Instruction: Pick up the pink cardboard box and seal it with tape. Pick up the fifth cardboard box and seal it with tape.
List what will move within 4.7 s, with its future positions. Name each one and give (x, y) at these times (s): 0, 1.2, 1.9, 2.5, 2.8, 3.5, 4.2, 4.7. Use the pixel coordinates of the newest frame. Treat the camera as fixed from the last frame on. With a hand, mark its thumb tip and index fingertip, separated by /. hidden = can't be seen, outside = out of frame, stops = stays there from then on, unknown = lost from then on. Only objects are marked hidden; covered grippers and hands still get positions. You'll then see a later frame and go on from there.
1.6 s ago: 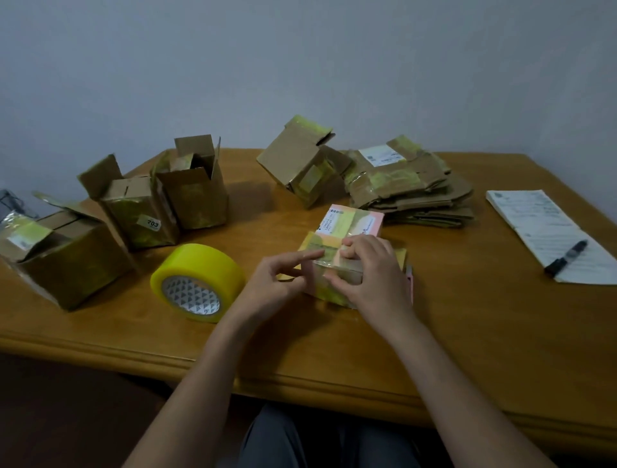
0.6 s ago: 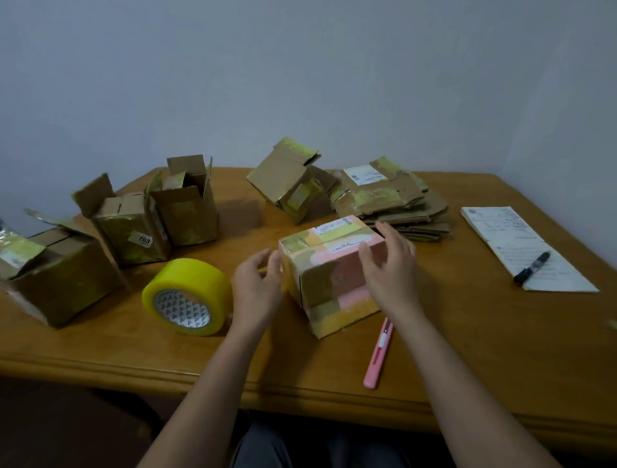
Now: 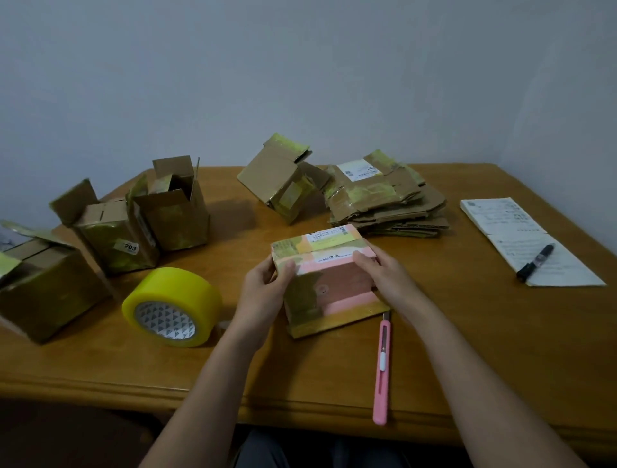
pink cardboard box: (328, 280) (325, 245) (323, 253) (305, 254) (266, 239) (237, 225) (228, 216) (225, 213)
left hand: (292, 261)/(284, 250) (292, 246)/(275, 207) (301, 255)/(287, 230) (270, 241)/(267, 240) (235, 234)/(230, 242) (215, 220)/(212, 223) (214, 196)/(215, 176) (318, 151)/(301, 150)
right hand: (353, 251)/(352, 235) (356, 244)/(374, 188) (343, 260)/(354, 246) (346, 250)/(342, 242) (303, 230)/(300, 225) (263, 208)/(263, 209) (289, 200)/(287, 185) (336, 171)/(331, 156)

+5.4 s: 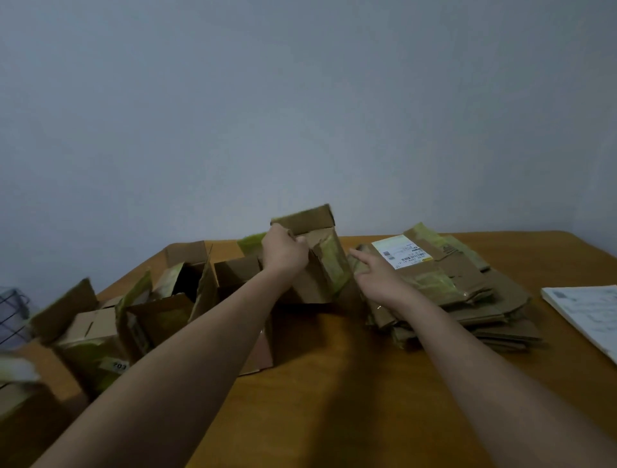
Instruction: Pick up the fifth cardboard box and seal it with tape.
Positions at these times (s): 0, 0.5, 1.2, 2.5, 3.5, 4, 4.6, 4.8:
small open brown cardboard box: (308, 261) (295, 275) stops
brown cardboard box with white shipping label: (424, 270) (424, 270) (417, 267) (366, 393) outside outside outside outside
left hand: (298, 236)/(294, 239) (259, 265)/(267, 258) (388, 279)/(382, 270) (283, 407)/(250, 345) outside outside/(236, 425) outside/(283, 461) outside/(286, 445)
right hand: (359, 270)/(348, 245) (334, 282)/(320, 258) (472, 280)/(484, 259) (513, 343)/(501, 326) outside/(385, 439) outside/(417, 404) (416, 450)/(399, 443) (417, 452)/(402, 452)

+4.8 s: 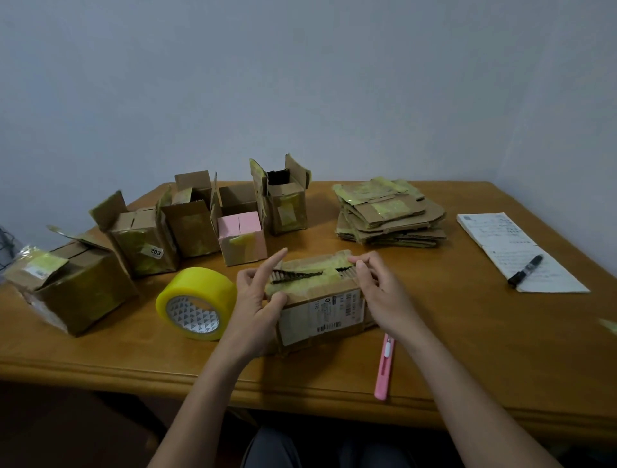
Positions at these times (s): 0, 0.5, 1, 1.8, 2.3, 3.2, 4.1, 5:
brown cardboard box with white shipping label: (318, 301) (312, 303) (315, 301) (316, 300) (317, 300) (318, 299) (305, 292) (305, 292)
yellow tape roll: (197, 304) (197, 304) (197, 304) (197, 304) (197, 304) (197, 304) (197, 304) (183, 303)
left hand: (283, 283)/(289, 251) (281, 289)/(275, 284) (283, 290)/(276, 285) (283, 288)/(275, 285) (279, 291)/(273, 286) (275, 289)/(269, 264) (165, 308)/(146, 281) (158, 305)/(160, 296)
right hand: (355, 261)/(348, 267) (313, 282)/(344, 256) (347, 259)/(347, 264) (339, 265)/(353, 267) (347, 266)/(343, 246) (366, 264)/(354, 252) (273, 277)/(253, 273) (240, 333)/(246, 304)

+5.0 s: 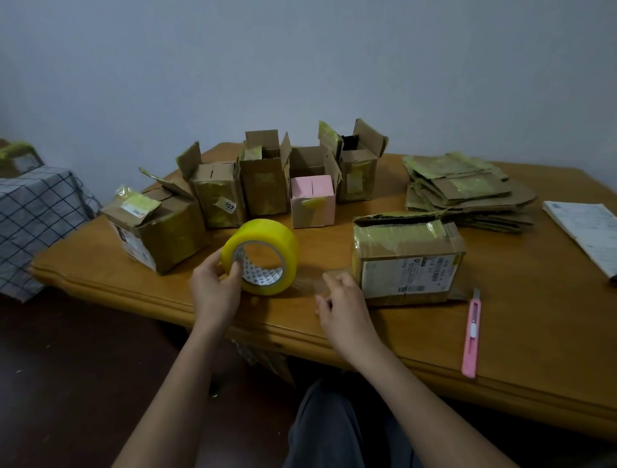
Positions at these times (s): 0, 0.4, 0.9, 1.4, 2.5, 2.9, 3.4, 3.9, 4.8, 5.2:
yellow tape roll: (260, 257) (262, 262) (265, 262) (262, 261) (260, 260) (259, 261) (265, 264) (356, 175) (424, 182) (430, 187)
left hand: (240, 255)/(241, 247) (240, 263)/(224, 248) (281, 279)/(274, 263) (282, 279)/(276, 266) (279, 283)/(277, 269) (278, 289)/(277, 269) (249, 263)/(242, 236) (336, 192)/(331, 170) (415, 190)/(389, 164) (412, 192)/(402, 169)
right hand: (317, 292)/(322, 265) (322, 273)/(317, 259) (312, 277)/(305, 273) (319, 279)/(311, 283) (322, 285)/(327, 290) (329, 276)/(330, 283) (326, 273)/(324, 277) (456, 170)/(478, 129) (479, 193)/(491, 176) (471, 208)/(482, 196)

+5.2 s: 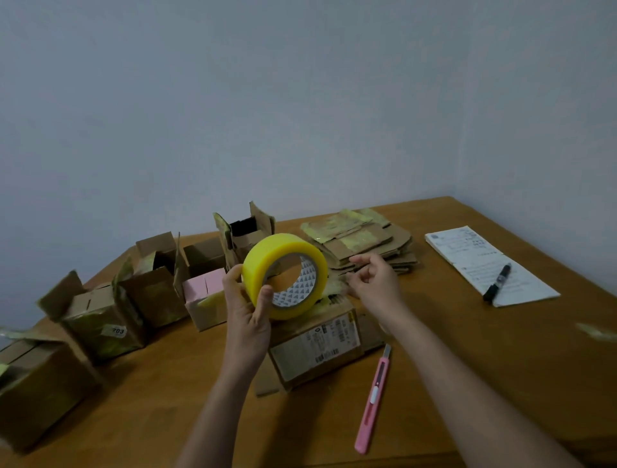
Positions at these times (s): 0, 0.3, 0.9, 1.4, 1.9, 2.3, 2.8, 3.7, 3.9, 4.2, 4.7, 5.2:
brown cardboard box with white shipping label: (311, 341) (311, 341) (311, 341) (315, 341) (307, 343) (308, 341) (297, 336) (300, 328) (301, 328) (302, 327) (304, 322) (298, 317)
yellow tape roll: (285, 276) (292, 278) (294, 278) (294, 278) (278, 289) (252, 299) (222, 344) (230, 375) (217, 391) (220, 393) (227, 391) (239, 391)
left hand: (269, 286)/(256, 266) (275, 286)/(261, 265) (278, 284)/(264, 262) (276, 281)/(264, 263) (262, 294)/(248, 267) (233, 300)/(221, 267) (206, 342)/(200, 317) (227, 335)/(233, 323) (234, 337)/(232, 336) (239, 344)/(240, 333) (250, 329)/(246, 336) (255, 329)/(254, 336)
right hand: (347, 272)/(349, 260) (345, 287)/(350, 283) (345, 290)/(353, 294) (326, 329)/(332, 288) (323, 328)/(316, 289) (314, 336)/(306, 292) (282, 346)/(291, 293) (268, 345)/(261, 311) (275, 338)/(267, 309) (277, 341)/(268, 311) (263, 321)/(273, 319) (265, 327)/(277, 317)

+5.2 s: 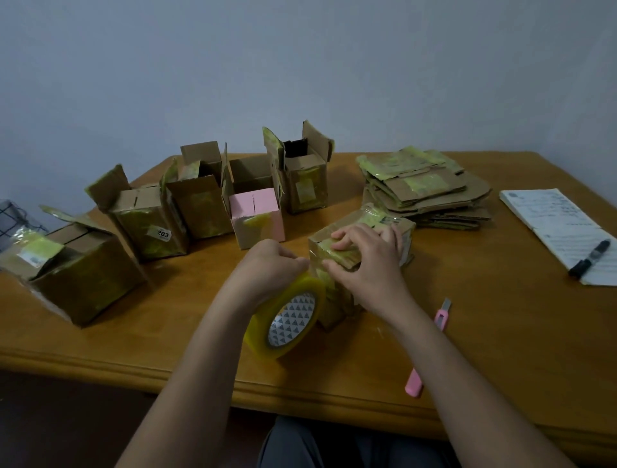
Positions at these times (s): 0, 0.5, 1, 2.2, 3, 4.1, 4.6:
yellow tape roll: (285, 314) (288, 311) (288, 312) (284, 315) (280, 319) (275, 333) (260, 326)
pink utility knife: (429, 347) (429, 347) (409, 338) (397, 252) (351, 251) (441, 325) (441, 325)
left hand: (309, 256)/(305, 264) (315, 257)/(309, 263) (312, 257)/(308, 265) (303, 255)/(301, 260) (299, 256)/(297, 265) (287, 267)/(294, 275) (246, 348)/(239, 265)
right hand: (321, 256)/(336, 249) (407, 261)/(400, 250) (416, 328)/(412, 325) (352, 250)/(352, 254) (327, 266)/(326, 275) (308, 288)/(308, 271) (298, 270)/(301, 287)

